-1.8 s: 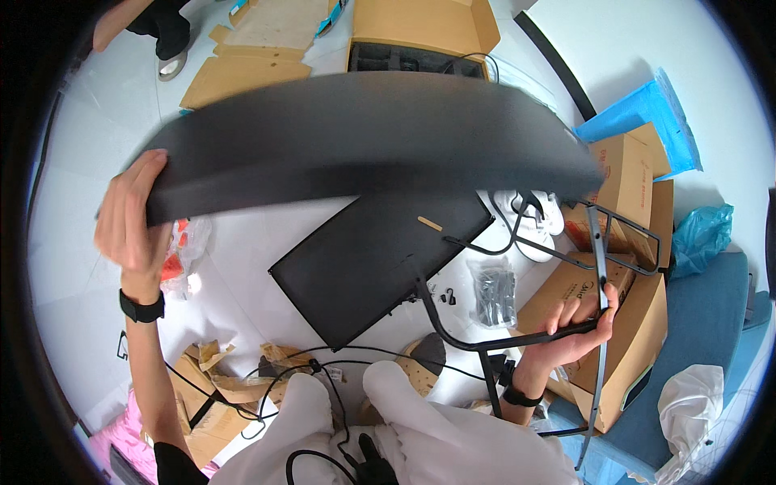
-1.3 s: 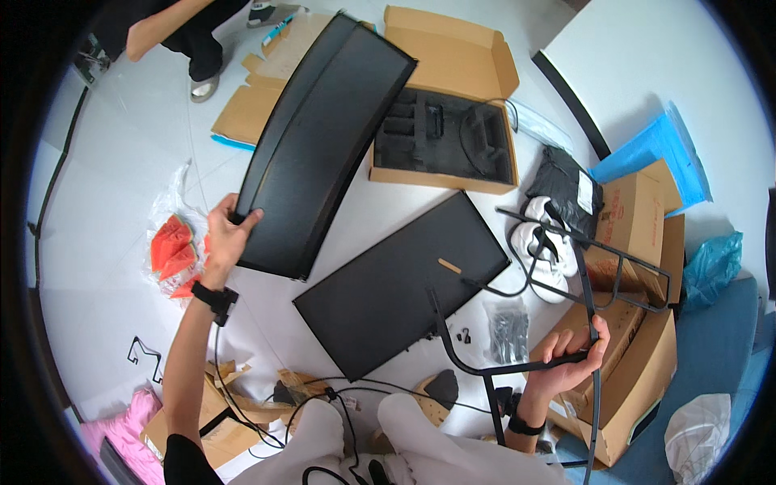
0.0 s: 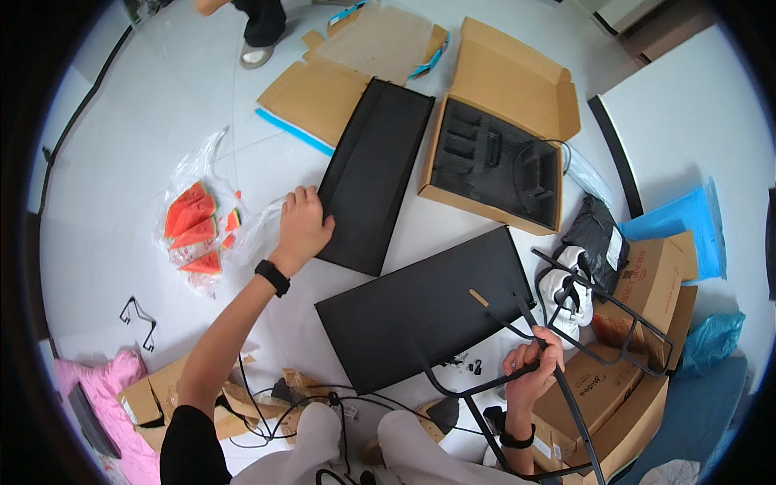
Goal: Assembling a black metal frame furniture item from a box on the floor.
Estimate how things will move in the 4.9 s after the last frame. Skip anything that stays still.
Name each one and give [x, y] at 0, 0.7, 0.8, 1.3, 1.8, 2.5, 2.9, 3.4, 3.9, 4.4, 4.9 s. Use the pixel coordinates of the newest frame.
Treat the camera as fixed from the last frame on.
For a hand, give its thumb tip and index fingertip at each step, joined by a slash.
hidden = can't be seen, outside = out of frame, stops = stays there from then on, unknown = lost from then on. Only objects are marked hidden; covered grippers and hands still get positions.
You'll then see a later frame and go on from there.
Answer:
black metal tube side frame: [540, 388] [602, 350] [605, 335] [393, 138] [195, 239] [196, 198] [99, 290] [193, 264] [319, 123] [620, 229] [602, 248]
small wooden stick: [479, 297] [479, 297] [479, 297] [482, 295] [516, 274] [520, 245] stops
left hand: [326, 222]/[313, 200] [505, 416]/[502, 405] [532, 424]/[515, 410] [300, 310]/[310, 330] [135, 361]/[187, 383] [144, 375]/[206, 392] [135, 436]/[191, 436] [220, 385]/[271, 384] [430, 344]/[421, 349] [305, 327]/[287, 314] [341, 338]/[332, 327]
right hand: [556, 348]/[534, 331] [491, 268]/[474, 267] [495, 271]/[478, 271] [484, 303]/[498, 292] [508, 287]/[517, 287] [452, 353]/[417, 330] [415, 372]/[392, 348] [334, 365]/[355, 328] [392, 320]/[400, 304] [491, 313]/[491, 333] [482, 329]/[478, 348]

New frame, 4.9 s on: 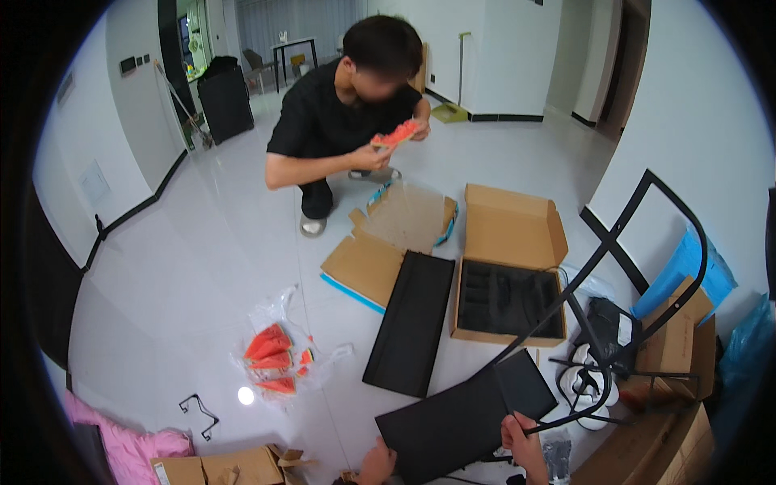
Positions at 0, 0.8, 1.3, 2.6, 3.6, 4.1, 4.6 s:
wide black metal shelf: [463, 420] [425, 418] [422, 431] [433, 434] [470, 441] [447, 439] [401, 430]
black metal tube side frame: [590, 333] [610, 357] [592, 346] [630, 362] [642, 360] [624, 357] [627, 357]
left hand: [393, 452]/[385, 443] [389, 427]/[367, 408] [407, 455]/[363, 426] [459, 478]/[402, 368] [484, 479]/[437, 371] [449, 470]/[421, 379] [327, 408]/[323, 367]
right hand: [507, 417]/[507, 432] [527, 430]/[526, 453] [535, 426]/[535, 454] [577, 441]/[561, 463] [619, 434]/[610, 461] [602, 431]/[594, 459] [581, 404]/[579, 425]

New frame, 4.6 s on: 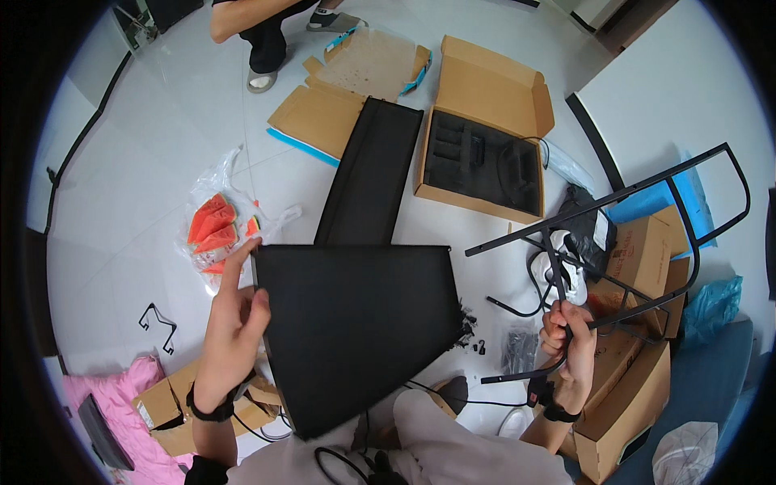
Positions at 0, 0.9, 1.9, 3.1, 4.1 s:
narrow black metal shelf tray: [360, 176] [360, 176] [360, 176] [385, 169] [392, 180]
black metal panel with slots: [375, 179] [375, 179] [375, 179] [386, 179] [349, 254]
wide black metal shelf: [354, 321] [388, 309] [404, 323] stops
black metal tube side frame: [624, 261] [598, 278] [588, 273] [574, 277] [614, 320]
left hand: [264, 296]/[256, 241] [285, 288]/[286, 273] [350, 217]/[351, 200] [358, 204]/[343, 210] [258, 300]/[257, 291]
right hand: [568, 303]/[564, 328] [550, 316]/[546, 337] [518, 321]/[519, 341] [505, 317]/[507, 335] [562, 347]/[557, 360]

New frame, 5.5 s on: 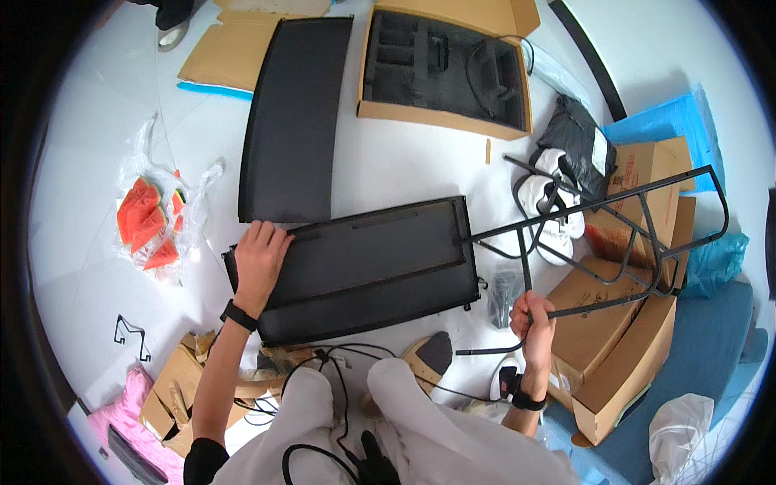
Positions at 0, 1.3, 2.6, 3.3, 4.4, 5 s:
black metal panel with slots: [354, 252] [321, 268] stops
black metal tube side frame: [600, 249] [525, 172] [423, 160] stops
torn taped cardboard box: [182, 400] [182, 400] [215, 369] [225, 375] [219, 391] [196, 403]
long ribbed black metal strips: hidden hidden [209, 409] [209, 409] [97, 381] [216, 220]
left hand: [287, 240]/[280, 235] [221, 393]/[187, 381] [257, 431]/[254, 433] [241, 432]/[228, 419] [95, 387]/[88, 378] [149, 379]/[129, 359]
right hand: [530, 295]/[525, 314] [457, 186]/[464, 182] [249, 359]/[196, 334] [197, 285]/[212, 263] [215, 335]/[211, 314] [319, 313]/[327, 284]

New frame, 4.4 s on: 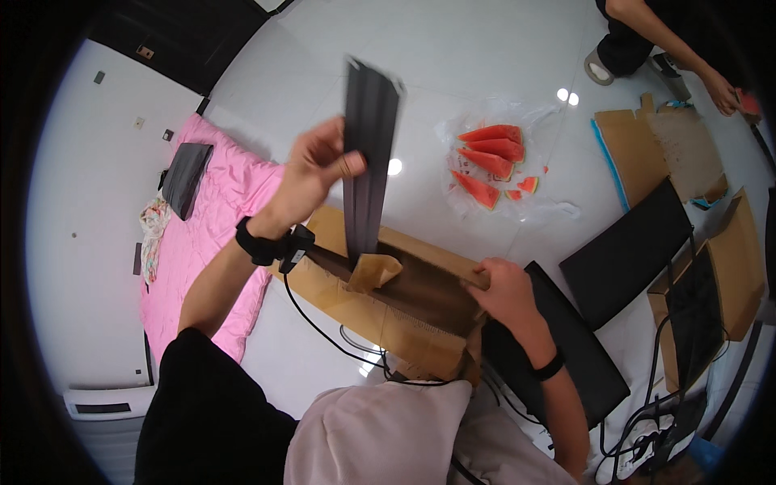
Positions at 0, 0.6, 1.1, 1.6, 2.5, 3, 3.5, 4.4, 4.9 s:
torn taped cardboard box: [388, 297] [394, 293] [382, 258] [337, 233] [475, 232] [331, 170] [309, 174] [348, 273] [348, 273]
long ribbed black metal strips: [369, 164] [590, 261] [642, 328] [667, 318] [650, 345] [639, 361] [633, 318] [632, 337] [576, 418]
left hand: [365, 164]/[366, 148] [386, 227]/[390, 195] [300, 202]/[319, 184] [171, 129]/[163, 98] [218, 131]/[210, 103] [232, 166]/[237, 154] [226, 165]/[231, 155] [503, 393]/[510, 382] [504, 333]/[511, 329]
right hand: [467, 285]/[480, 271] [575, 375]/[591, 367] [593, 417]/[598, 413] [604, 418]/[604, 427] [597, 428]/[616, 415] [586, 419]/[602, 411] [594, 373]/[596, 366] [564, 392]/[557, 391] [604, 446]/[595, 451]

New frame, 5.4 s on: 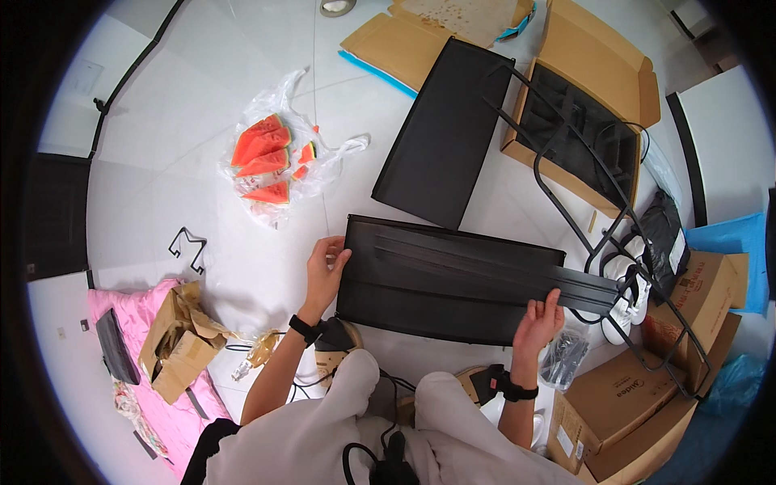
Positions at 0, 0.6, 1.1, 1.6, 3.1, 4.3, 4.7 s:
black metal panel with slots: [449, 261] [449, 261] [449, 261] [449, 261] [432, 266] [428, 206] [408, 197]
long ribbed black metal strips: [497, 273] [493, 276] [518, 319] [588, 384] [535, 340] [545, 328] [545, 328]
left hand: [347, 251]/[342, 240] [356, 263]/[343, 232] [377, 297]/[392, 264] [335, 267]/[333, 257] [368, 297]/[372, 292] [314, 257]/[323, 272] [315, 238]/[333, 258]
right hand: [558, 291]/[550, 304] [533, 287]/[525, 311] [542, 334]/[529, 357] [630, 400]/[615, 399] [557, 317]/[556, 323] [486, 318]/[482, 308] [411, 308]/[418, 283]

